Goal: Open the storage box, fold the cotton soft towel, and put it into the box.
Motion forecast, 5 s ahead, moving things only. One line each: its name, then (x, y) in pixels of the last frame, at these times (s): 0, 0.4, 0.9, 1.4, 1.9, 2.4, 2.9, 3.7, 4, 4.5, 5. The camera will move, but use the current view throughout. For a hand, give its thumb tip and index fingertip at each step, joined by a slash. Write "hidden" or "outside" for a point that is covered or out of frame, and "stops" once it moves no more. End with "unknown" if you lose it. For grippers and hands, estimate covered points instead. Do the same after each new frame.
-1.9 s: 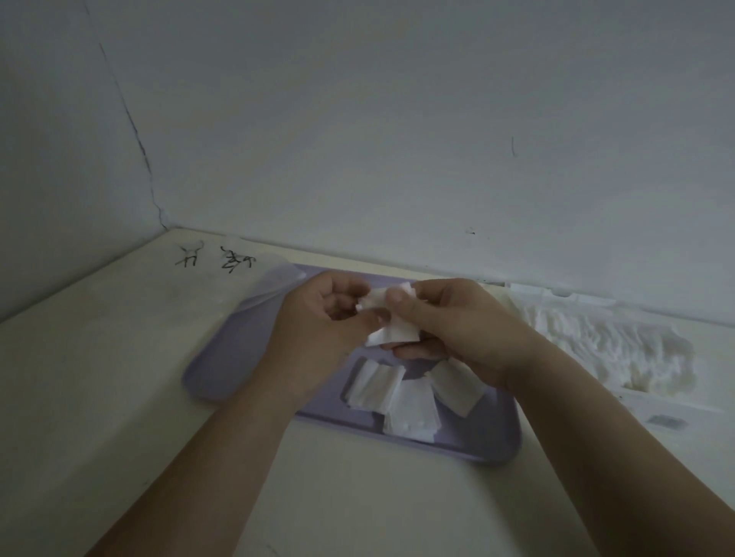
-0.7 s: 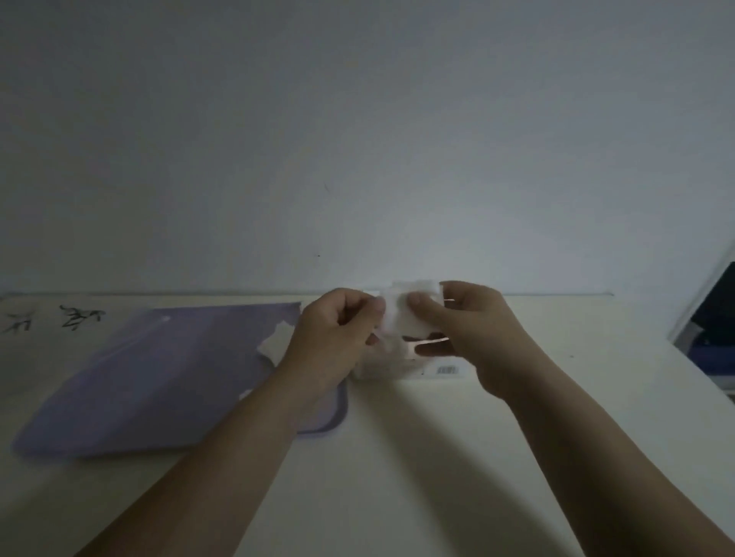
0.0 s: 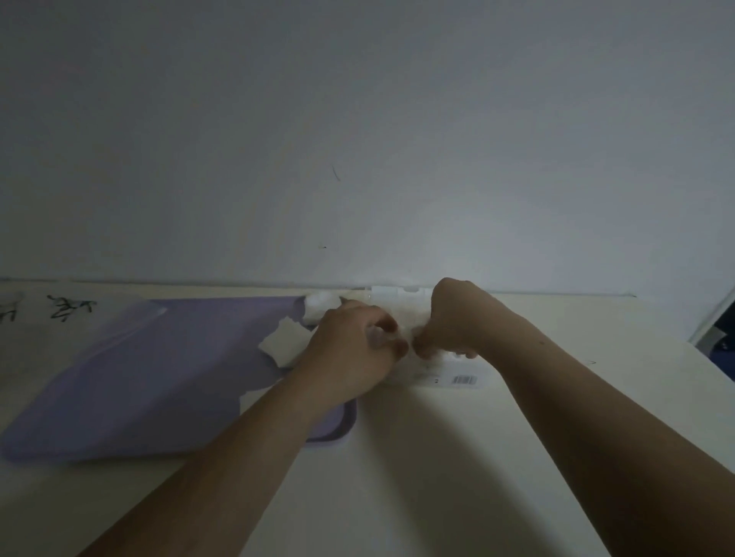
white cotton towel squares: (254, 400) (254, 400) (254, 400) (265, 398) (257, 380) (287, 320) (283, 327) (279, 328) (277, 333) (319, 283) (323, 285)
white cotton towel square: (262, 401) (262, 401) (262, 401) (262, 401) (262, 401) (262, 401) (262, 401) (282, 347) hidden hidden hidden
white cotton towel square: (306, 387) (306, 387) (306, 387) (306, 387) (298, 356) (284, 332) hidden hidden hidden hidden hidden
left hand: (407, 341)/(398, 328) (406, 345)/(394, 329) (396, 350)/(393, 344) (269, 416)/(257, 406) (246, 397)/(225, 394) (256, 323)/(266, 309) (259, 333)/(256, 328) (265, 338)/(262, 319) (252, 334)/(257, 332) (261, 297)/(260, 300) (282, 349)/(270, 340)
right hand: (426, 351)/(443, 333) (412, 333)/(447, 340) (394, 333)/(414, 337) (309, 363)/(302, 351) (302, 366)/(300, 325) (298, 336)/(290, 324) (293, 323)/(282, 328) (279, 334)/(284, 333) (284, 337)/(266, 336) (320, 279)/(320, 280) (327, 289)/(324, 280)

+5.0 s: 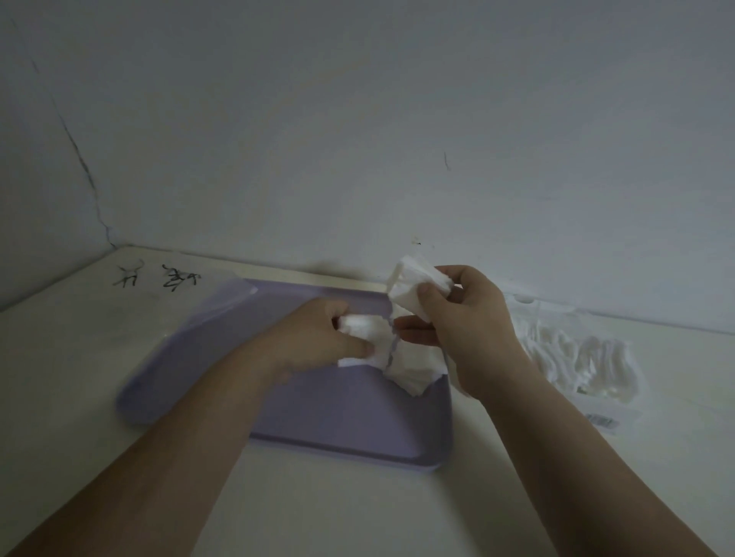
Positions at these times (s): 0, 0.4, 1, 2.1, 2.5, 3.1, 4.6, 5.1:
white cotton towel squares: (416, 286) (385, 306) (375, 305) (394, 295) (393, 302) (384, 301) (375, 313) (373, 305)
white cotton towel square: (364, 341) (372, 318) (371, 314) (353, 384) (350, 377) (350, 377) (369, 319) hidden
left hand: (371, 350)/(358, 338) (383, 325)/(378, 296) (366, 317)/(355, 291) (358, 370)/(359, 362) (379, 328)/(382, 316) (350, 278)/(350, 276) (368, 319)/(369, 294) (379, 309)/(366, 287)
right hand: (428, 293)/(426, 283) (407, 316)/(389, 304) (398, 299)/(382, 276) (408, 294)/(399, 279) (403, 302)/(393, 284) (422, 278)/(396, 292) (388, 319)/(385, 293) (385, 285)/(375, 285)

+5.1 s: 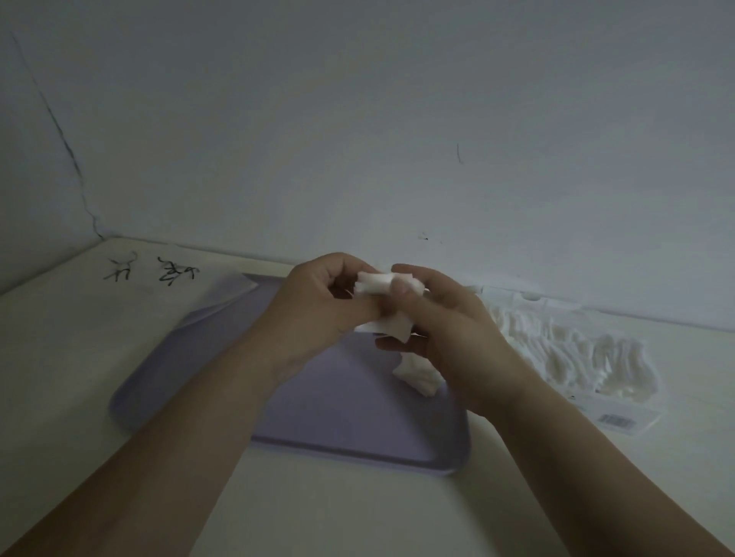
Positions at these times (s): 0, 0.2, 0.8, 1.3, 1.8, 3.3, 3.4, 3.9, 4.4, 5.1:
white cotton towel squares: (388, 302) (398, 298) (409, 283) (618, 298) (630, 366) hidden hidden hidden hidden hidden
white cotton towel square: (418, 374) (418, 374) (418, 374) hidden hidden (451, 371) (440, 365) (387, 360) (347, 319) (415, 298)
white cotton towel square: hidden hidden hidden hidden (437, 311) (437, 311) (437, 311) (414, 311) (399, 335) (441, 293)
left hand: (394, 306)/(380, 283) (379, 284)/(386, 282) (400, 277)/(420, 280) (587, 299)/(605, 285) (576, 367)/(565, 349) (440, 331)/(447, 327) (426, 348)/(429, 343) (381, 374)/(384, 360) (347, 324)/(361, 312) (413, 300)/(410, 281)
right hand: (402, 281)/(390, 281) (407, 292)/(397, 275) (415, 272)/(412, 245) (625, 304)/(603, 315) (628, 383)/(680, 375) (615, 323)/(647, 345) (534, 303)/(556, 326) (430, 317)/(422, 306) (397, 348)/(408, 330) (437, 321)/(401, 294)

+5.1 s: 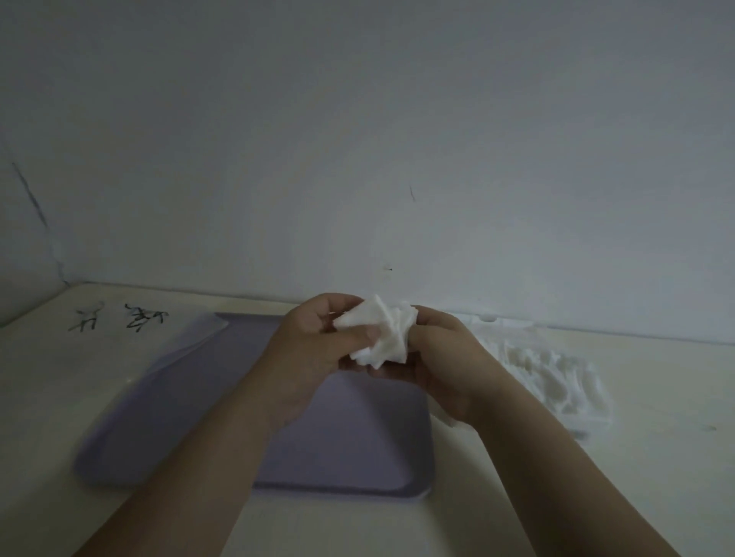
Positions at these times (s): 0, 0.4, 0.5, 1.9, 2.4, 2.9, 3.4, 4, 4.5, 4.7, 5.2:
white cotton towel square: (373, 332) (377, 328) (380, 330) (371, 337) (377, 332) (377, 316) (381, 313) (377, 306) (366, 302) (371, 303) (382, 318)
white cotton towel square: (401, 324) hidden hidden (396, 307) hidden hidden hidden hidden hidden hidden hidden
left hand: (373, 334)/(371, 314) (368, 325)/(368, 316) (370, 324)/(370, 312) (362, 335)/(352, 317) (363, 311)/(354, 300) (355, 309)/(369, 304) (340, 306)/(355, 307) (355, 313)/(365, 303) (336, 295)/(353, 292) (331, 298)/(339, 296) (353, 299)/(378, 303)
right hand: (398, 351)/(363, 327) (398, 330)/(368, 319) (396, 305)/(363, 317) (419, 304)/(389, 310) (376, 325)/(364, 316) (392, 321)/(393, 317) (390, 314)/(396, 304) (389, 313)/(402, 318) (391, 313)/(393, 312) (409, 300)/(403, 299) (391, 313)/(377, 297)

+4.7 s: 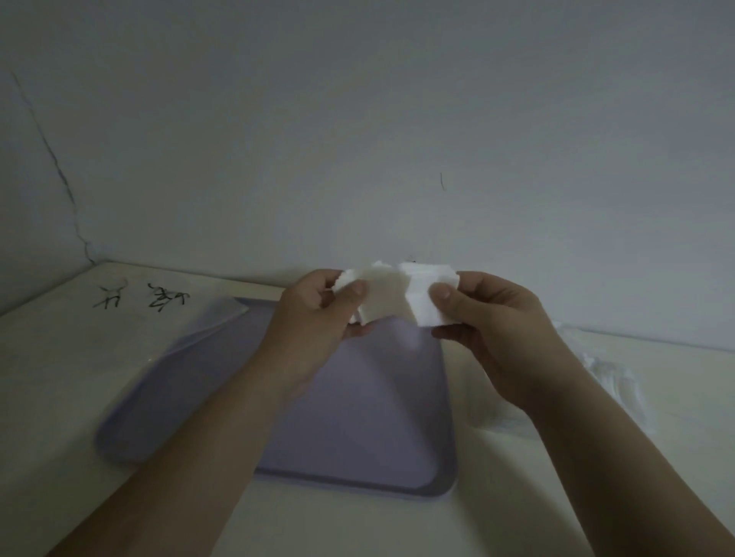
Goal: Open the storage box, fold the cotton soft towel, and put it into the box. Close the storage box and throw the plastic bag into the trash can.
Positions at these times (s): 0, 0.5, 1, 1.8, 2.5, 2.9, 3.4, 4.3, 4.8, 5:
clear plastic storage box with hinged lid: (586, 381) (586, 381) (586, 381) (586, 381) (586, 381) (586, 381) (586, 381) (528, 390) (537, 397) (551, 405)
white cotton towel square: (397, 294) (408, 309) (402, 309) (724, 340) (649, 385) (599, 379) hidden hidden hidden hidden
left hand: (356, 287)/(364, 285) (379, 289)/(405, 294) (403, 309)/(411, 296) (629, 406)/(646, 394) (575, 427)/(603, 403) (577, 424)/(609, 403) (578, 429)/(612, 410) (468, 348)/(461, 332) (452, 341)/(481, 315) (450, 338)/(484, 315)
right hand: (439, 292)/(431, 291) (418, 305)/(403, 288) (411, 316)/(406, 295) (726, 342)/(724, 359) (637, 396)/(656, 396) (618, 389)/(634, 383) (608, 410)/(628, 395) (610, 339)/(592, 367) (644, 368)/(605, 305) (667, 356)/(616, 313)

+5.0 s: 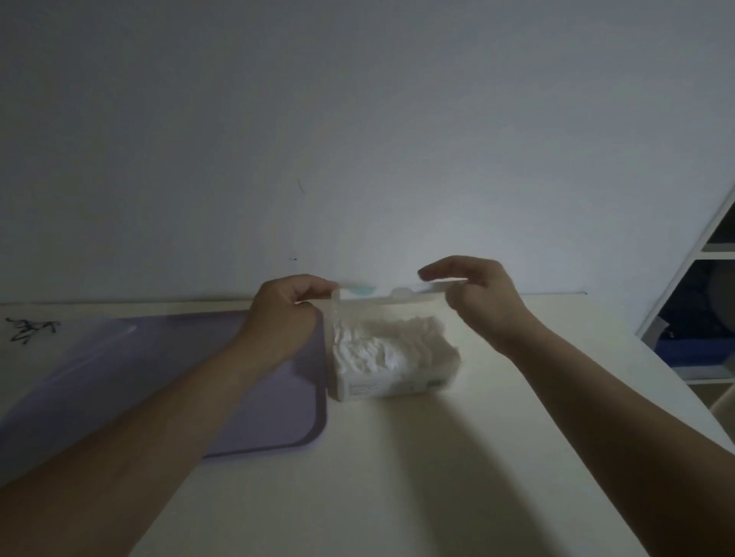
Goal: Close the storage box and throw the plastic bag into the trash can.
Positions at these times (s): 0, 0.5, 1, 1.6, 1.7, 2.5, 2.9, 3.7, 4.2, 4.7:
clear plastic storage box with hinged lid: (393, 354) (378, 364) (384, 339) (392, 334) (400, 334) (400, 334) (400, 334) (400, 334) hidden hidden
translucent plastic bag with black characters: (44, 351) (44, 351) (44, 351) (44, 351) (44, 351) (15, 366) (200, 265) outside outside outside
left hand: (316, 317)/(338, 293) (347, 364)/(351, 345) (341, 386)/(310, 376) (349, 375)/(336, 375) (336, 367)/(321, 370) (106, 399)/(73, 384) (201, 294)/(189, 266) outside outside outside
right hand: (458, 300)/(423, 275) (388, 372)/(368, 337) (393, 366)/(369, 321) (376, 353)/(355, 326) (344, 353)/(336, 322) (187, 397)/(182, 397) (242, 311)/(270, 247) outside outside outside

